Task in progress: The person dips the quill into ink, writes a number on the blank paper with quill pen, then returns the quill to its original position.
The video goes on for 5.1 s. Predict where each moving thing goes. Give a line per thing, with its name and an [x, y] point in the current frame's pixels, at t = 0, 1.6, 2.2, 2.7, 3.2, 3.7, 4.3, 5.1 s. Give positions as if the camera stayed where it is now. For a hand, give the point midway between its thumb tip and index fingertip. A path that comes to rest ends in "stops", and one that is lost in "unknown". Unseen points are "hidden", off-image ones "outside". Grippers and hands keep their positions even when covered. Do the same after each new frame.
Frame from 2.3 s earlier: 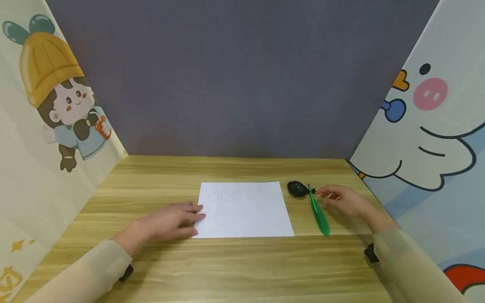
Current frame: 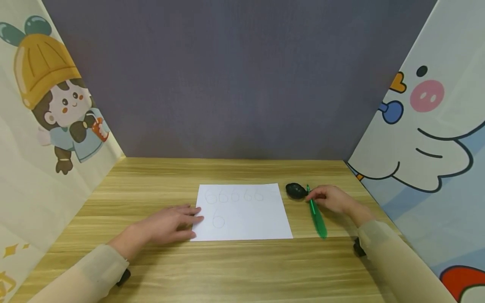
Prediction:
green quill pen: [316, 211] [327, 197] [336, 182] [335, 179] [332, 180] [327, 180] [322, 181] [320, 182]
right hand: [313, 201] [318, 193] [325, 185] [326, 183] [326, 184] [319, 184] [315, 187] [314, 188]

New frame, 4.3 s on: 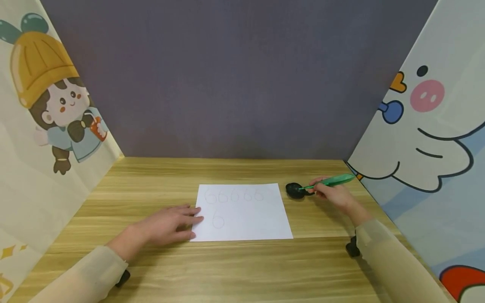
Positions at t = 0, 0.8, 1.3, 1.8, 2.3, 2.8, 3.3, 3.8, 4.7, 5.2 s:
green quill pen: [327, 183] [325, 183] [326, 183] [321, 183] [306, 188] [292, 192] [282, 192] [271, 195] [260, 197] [260, 197]
right hand: [315, 186] [314, 188] [314, 187] [307, 186] [293, 191] [279, 195] [269, 196] [259, 200] [249, 203] [248, 203]

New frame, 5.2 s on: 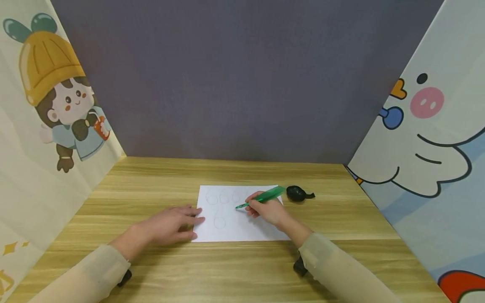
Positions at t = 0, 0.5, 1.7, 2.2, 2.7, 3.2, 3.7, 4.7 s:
green quill pen: [261, 199] [260, 198] [259, 199] [259, 201] [258, 202] [258, 205] [258, 207] [267, 209]
right hand: [249, 204] [249, 204] [248, 205] [248, 206] [247, 209] [246, 212] [246, 216] [255, 218]

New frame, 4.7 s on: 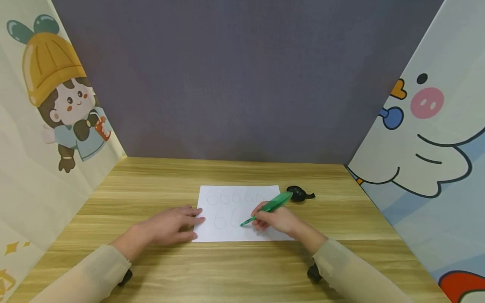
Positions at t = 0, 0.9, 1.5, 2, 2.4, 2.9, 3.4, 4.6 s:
green quill pen: [268, 209] [266, 202] [262, 202] [261, 202] [259, 202] [259, 202] [274, 199] [313, 198]
right hand: [256, 218] [254, 210] [251, 209] [250, 209] [248, 209] [248, 209] [262, 206] [301, 200]

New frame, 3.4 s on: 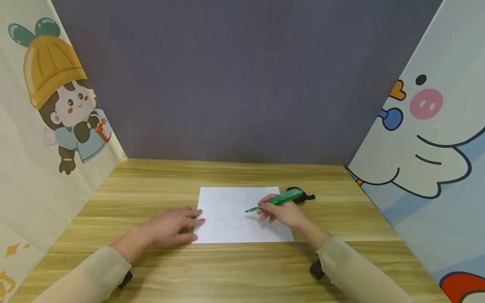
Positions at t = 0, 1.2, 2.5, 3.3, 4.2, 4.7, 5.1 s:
green quill pen: [274, 200] [313, 199] [315, 200] [318, 204] [316, 215] stops
right hand: [262, 207] [301, 201] [314, 193] [318, 194] [317, 211] stops

